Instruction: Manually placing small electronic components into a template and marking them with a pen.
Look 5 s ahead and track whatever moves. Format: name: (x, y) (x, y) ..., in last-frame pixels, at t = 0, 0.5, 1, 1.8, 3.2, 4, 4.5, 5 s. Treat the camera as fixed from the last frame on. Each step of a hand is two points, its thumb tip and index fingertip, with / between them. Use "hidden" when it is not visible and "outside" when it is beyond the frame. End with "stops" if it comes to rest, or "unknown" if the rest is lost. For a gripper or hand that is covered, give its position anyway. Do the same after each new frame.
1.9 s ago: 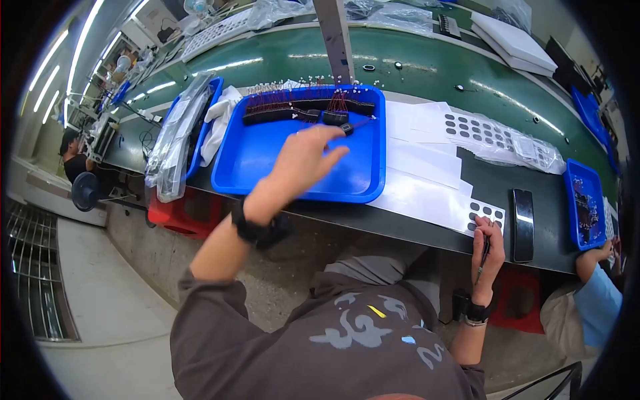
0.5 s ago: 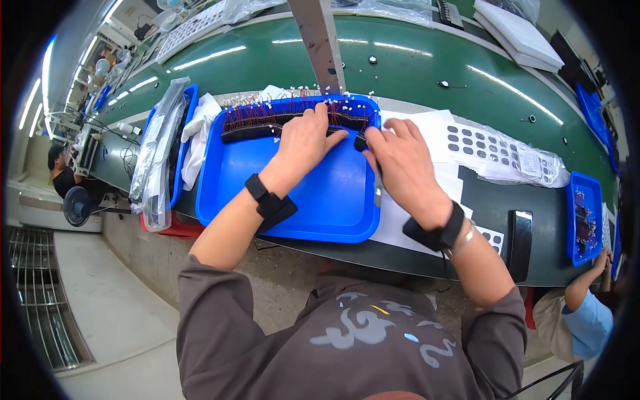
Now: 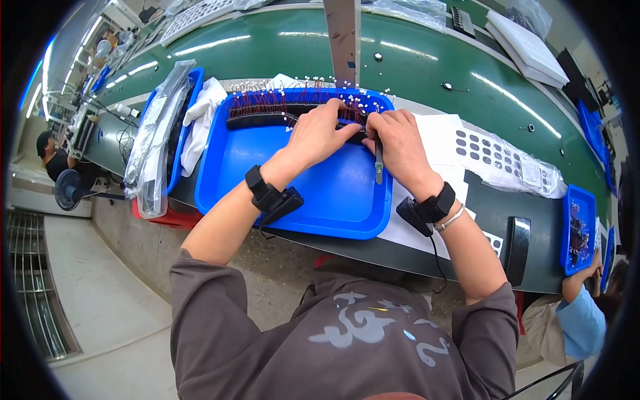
black tweezers: (379, 158) (448, 192) (438, 208) (447, 223) (455, 266) (503, 284) (498, 256) (501, 251)
stack of black wired mini speakers: (350, 130) (363, 151) (399, 185) (436, 240) (455, 233) (457, 236) (461, 237) (463, 240)
left hand: (353, 129)/(339, 108) (367, 166)/(370, 141) (389, 202)/(396, 164) (419, 246)/(438, 212) (444, 237)/(445, 198) (449, 242)/(463, 225) (452, 248)/(462, 233) (455, 251)/(465, 234)
right hand: (370, 140)/(373, 131) (423, 169)/(434, 171) (414, 190)/(397, 181) (456, 228)/(458, 212) (455, 248)/(468, 250) (496, 260)/(494, 258) (482, 243)/(482, 249) (486, 236)/(485, 244)

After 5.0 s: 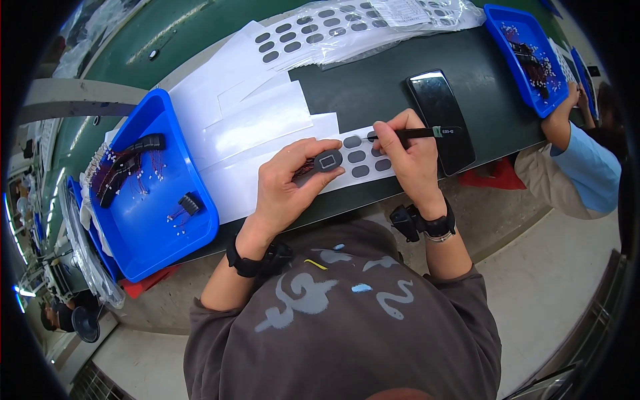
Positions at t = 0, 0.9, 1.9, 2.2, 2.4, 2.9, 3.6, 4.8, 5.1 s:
black tweezers: (412, 133) (416, 174) (417, 135) (417, 136) (418, 137) (415, 137) (361, 182) (421, 135) (424, 140)
stack of black wired mini speakers: (323, 163) (330, 159) (332, 159) (333, 159) (332, 158) (325, 163) (319, 165) (332, 149) (333, 151)
oval mesh sticker: (352, 142) (362, 152) (341, 156) (339, 155) (340, 155) (337, 157) (331, 159) hidden hidden
right hand: (374, 127)/(383, 136) (380, 150)/(386, 152) (388, 124)/(383, 141) (387, 126)/(384, 139) (385, 126)/(382, 139) (380, 129)/(379, 140) (346, 174)/(337, 166) (382, 135)/(386, 137) (384, 139)/(390, 143)

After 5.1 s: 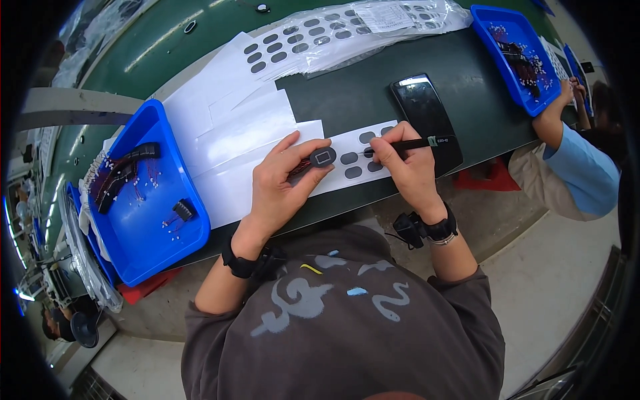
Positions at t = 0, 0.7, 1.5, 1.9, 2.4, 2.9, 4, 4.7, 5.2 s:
black tweezers: (410, 145) (402, 136) (402, 122) (403, 122) (404, 125) (350, 179) (446, 139) (440, 154) (419, 222)
oval mesh sticker: (349, 158) (331, 161) (334, 157) (337, 157) (334, 160) (328, 158) hidden hidden hidden
right hand: (370, 145)/(377, 149) (373, 128)/(375, 142) (371, 123)/(374, 133) (366, 123)/(371, 134) (367, 124)/(373, 136) (343, 179)/(338, 170) (423, 110)/(440, 98) (418, 140)/(447, 124) (387, 194)/(402, 184)

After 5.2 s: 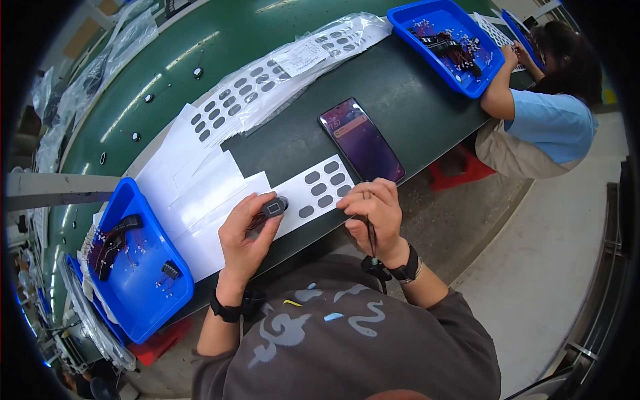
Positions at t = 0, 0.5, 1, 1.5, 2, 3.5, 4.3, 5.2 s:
black tweezers: (372, 240) (347, 222) (367, 189) (364, 196) (362, 185) (342, 162) stops
stack of black wired mini speakers: (273, 207) (274, 205) (281, 203) (284, 204) stops
oval mesh sticker: (306, 211) (306, 211) (306, 211) (306, 213) (297, 214) (284, 206) stops
left hand: (278, 217)/(269, 197) (280, 210)/(273, 192) (285, 210)/(280, 191) (290, 212)/(285, 193) (289, 212)/(286, 195) (297, 214)/(293, 195) (298, 211)/(292, 190) (299, 212)/(291, 190)
right hand: (335, 223)/(347, 210) (312, 217)/(315, 208) (326, 193)/(334, 195) (325, 198)/(335, 201) (334, 180)/(337, 193) (312, 165)/(320, 177) (319, 159)/(324, 176) (312, 164)/(320, 177)

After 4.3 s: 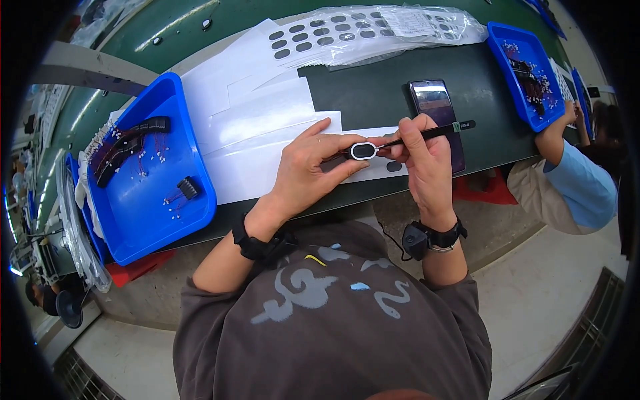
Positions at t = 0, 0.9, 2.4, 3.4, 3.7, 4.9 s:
black tweezers: (430, 133) (429, 136) (441, 120) (442, 177) (465, 164) (463, 183)
stack of black wired mini speakers: (355, 153) (352, 155) (365, 154) (370, 147) (370, 149) (377, 153)
oval mesh sticker: (363, 151) (361, 152) (368, 77) hidden hidden hidden
left hand: (360, 165)/(363, 142) (362, 166)/(364, 141) (360, 164)/(362, 143) (367, 158)/(366, 138) (369, 161)/(371, 142) (374, 166)/(378, 147)
right hand: (407, 122)/(403, 140) (400, 123)/(399, 139) (386, 94)/(383, 81) (411, 166)/(414, 166) (432, 149)/(436, 154) (431, 166)/(428, 173)

